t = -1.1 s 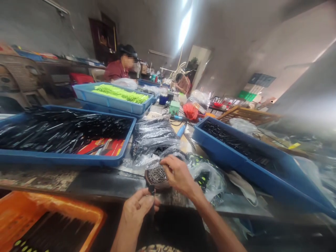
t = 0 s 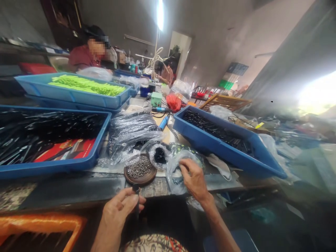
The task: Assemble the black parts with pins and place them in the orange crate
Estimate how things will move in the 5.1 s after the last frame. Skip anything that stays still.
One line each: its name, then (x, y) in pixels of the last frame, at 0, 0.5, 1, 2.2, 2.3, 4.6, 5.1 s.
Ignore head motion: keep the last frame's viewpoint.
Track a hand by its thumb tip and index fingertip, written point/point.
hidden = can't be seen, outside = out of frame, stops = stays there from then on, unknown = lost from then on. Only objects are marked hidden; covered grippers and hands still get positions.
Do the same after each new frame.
long black plastic arm with pivot end: (136, 197) (134, 196) (134, 197) (139, 205) (139, 205) hidden hidden
small black insert: hidden hidden (157, 157) (145, 192) (145, 192) hidden hidden
left hand: (138, 193)/(141, 195) (135, 193)/(138, 194) (135, 194)/(139, 194) (143, 194)/(145, 201) (144, 195)/(145, 202) unknown
right hand: (183, 165)/(177, 164) (162, 160)/(160, 162) (163, 158)/(159, 158) (148, 187)/(149, 190) (148, 188)/(149, 190) (199, 127)/(200, 126) (201, 127)/(203, 127)

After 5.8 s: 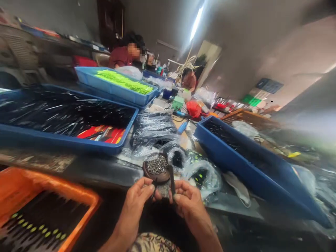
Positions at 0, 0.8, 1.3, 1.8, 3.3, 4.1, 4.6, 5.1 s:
long black plastic arm with pivot end: (153, 190) (145, 192) (147, 192) (148, 193) (150, 193) (158, 198) (157, 197) (154, 196)
long black plastic strip: (173, 185) (159, 196) (156, 198) (154, 193) (164, 190) (169, 188) (168, 189) (160, 197)
left hand: (154, 185)/(156, 190) (150, 185)/(152, 189) (150, 186)/(151, 190) (151, 186)/(151, 190) (149, 191)/(155, 192) (161, 197)/(164, 196) (160, 193)/(160, 198) (159, 187)/(158, 188)
right hand: (173, 194)/(171, 189) (156, 205)/(157, 209) (152, 207)/(157, 208) (150, 207)/(152, 207) (158, 195)/(157, 193) (163, 193)/(164, 203) (166, 192)/(163, 201) (160, 204)/(155, 197)

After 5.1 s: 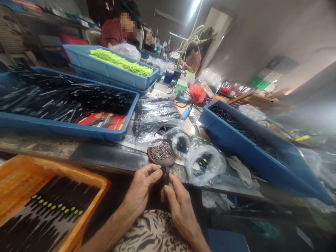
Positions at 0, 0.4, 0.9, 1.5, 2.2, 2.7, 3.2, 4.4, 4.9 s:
long black plastic arm with pivot end: (161, 179) (161, 183) (158, 183) (160, 182) (161, 183) (162, 183) (162, 183) (155, 196) (155, 205)
long black plastic strip: (166, 180) (165, 182) (161, 183) (162, 182) (164, 181) (164, 181) (164, 182) (157, 195) (156, 205)
left hand: (165, 171)/(165, 172) (162, 174)/(161, 175) (159, 176)/(156, 176) (161, 173)/(159, 174) (164, 174)/(161, 172) (164, 173)/(164, 172) (165, 174)/(164, 172) (165, 181)/(167, 181) (170, 182)/(171, 183)
right hand: (167, 186)/(162, 180) (169, 196)/(166, 180) (163, 196)/(158, 182) (163, 192)/(157, 181) (165, 195)/(163, 181) (165, 197)/(162, 181) (168, 197)/(162, 185) (167, 179)/(164, 176) (170, 180)/(169, 179)

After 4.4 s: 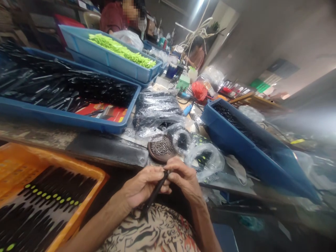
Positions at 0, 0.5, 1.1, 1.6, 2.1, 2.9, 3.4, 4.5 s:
long black plastic arm with pivot end: (156, 190) (156, 199) (153, 193) (159, 193) (160, 191) (161, 174) (159, 171) (154, 171)
long black plastic strip: (158, 190) (157, 199) (155, 193) (160, 193) (161, 191) (162, 174) (160, 171) (155, 170)
left hand: (166, 176)/(168, 176) (171, 177)/(173, 178) (169, 167)/(163, 170) (171, 170)/(166, 172) (168, 170)/(166, 171) (168, 168)/(166, 171) (164, 168)/(161, 170) (159, 167)/(157, 170)
right hand: (169, 174)/(165, 171) (172, 175)/(170, 174) (167, 167)/(167, 172) (170, 167)/(171, 175) (169, 166)/(172, 175) (170, 164)/(170, 173) (190, 144)/(190, 151) (162, 125)/(160, 125)

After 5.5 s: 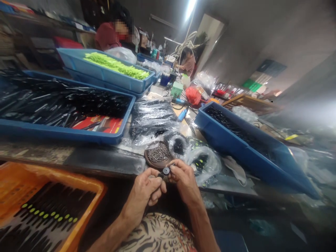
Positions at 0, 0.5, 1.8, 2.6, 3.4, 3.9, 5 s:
long black plastic arm with pivot end: (159, 181) (157, 183) (152, 205) (160, 188) (163, 187) (160, 191) (158, 184)
long black plastic strip: (159, 181) (157, 183) (152, 205) (161, 188) (163, 186) (160, 191) (159, 184)
round black cap: (166, 171) (165, 174) (167, 181) (166, 182) (167, 183) (165, 184) (163, 180)
left hand: (164, 176)/(162, 179) (163, 178)/(161, 181) (168, 183)/(161, 183) (167, 185)/(161, 185) (164, 189)/(165, 189) (167, 188)/(163, 184) (166, 182)/(163, 185)
right hand: (171, 166)/(168, 168) (170, 169)/(167, 170) (171, 174)/(168, 176) (171, 177)/(168, 177) (171, 180)/(167, 180) (169, 178)/(167, 181) (168, 173)/(165, 177)

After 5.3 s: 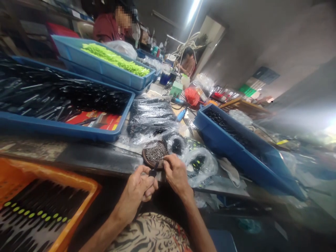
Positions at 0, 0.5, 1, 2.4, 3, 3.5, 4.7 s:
long black plastic arm with pivot end: (149, 181) (146, 179) (146, 179) (147, 173) (150, 172) (151, 173) (162, 171)
long black plastic strip: (150, 181) (147, 179) (146, 179) (148, 173) (150, 172) (152, 173) (163, 171)
round black cap: (153, 173) (151, 171) (149, 171) (151, 165) (152, 167) (153, 169) (165, 167)
left hand: (156, 175)/(152, 176) (153, 174)/(149, 176) (154, 173)/(148, 174) (155, 168)/(150, 168) (152, 170)/(153, 169) (153, 172)/(157, 168) (164, 172)/(165, 173)
right hand: (167, 161)/(162, 161) (164, 158)/(162, 160) (163, 158)/(161, 160) (160, 161)/(156, 160) (159, 169)/(155, 170) (161, 171)/(160, 170) (167, 171)/(168, 165)

